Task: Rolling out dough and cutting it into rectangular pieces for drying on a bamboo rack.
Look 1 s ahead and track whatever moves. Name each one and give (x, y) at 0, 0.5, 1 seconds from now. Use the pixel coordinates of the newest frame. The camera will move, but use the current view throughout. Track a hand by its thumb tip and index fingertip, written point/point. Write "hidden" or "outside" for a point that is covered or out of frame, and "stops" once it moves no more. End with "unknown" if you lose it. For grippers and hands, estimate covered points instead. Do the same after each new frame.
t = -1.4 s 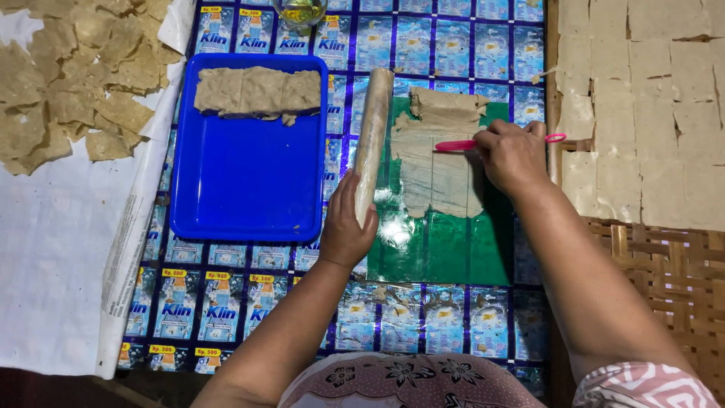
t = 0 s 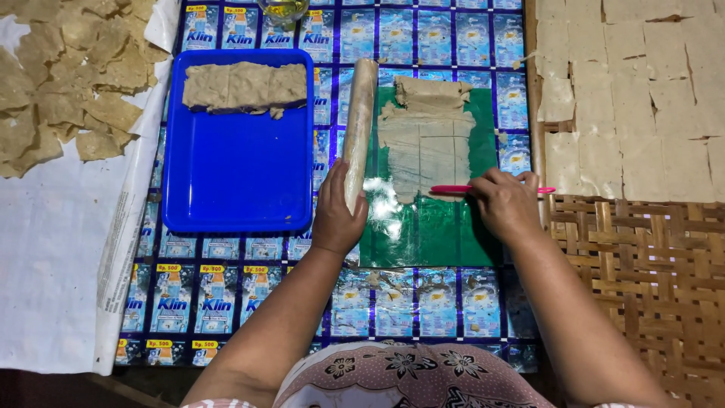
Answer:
pink plastic knife: (493, 189) (510, 212) (486, 221)
right hand: (477, 197)/(472, 189) (493, 204)/(499, 203) (479, 222)/(491, 227)

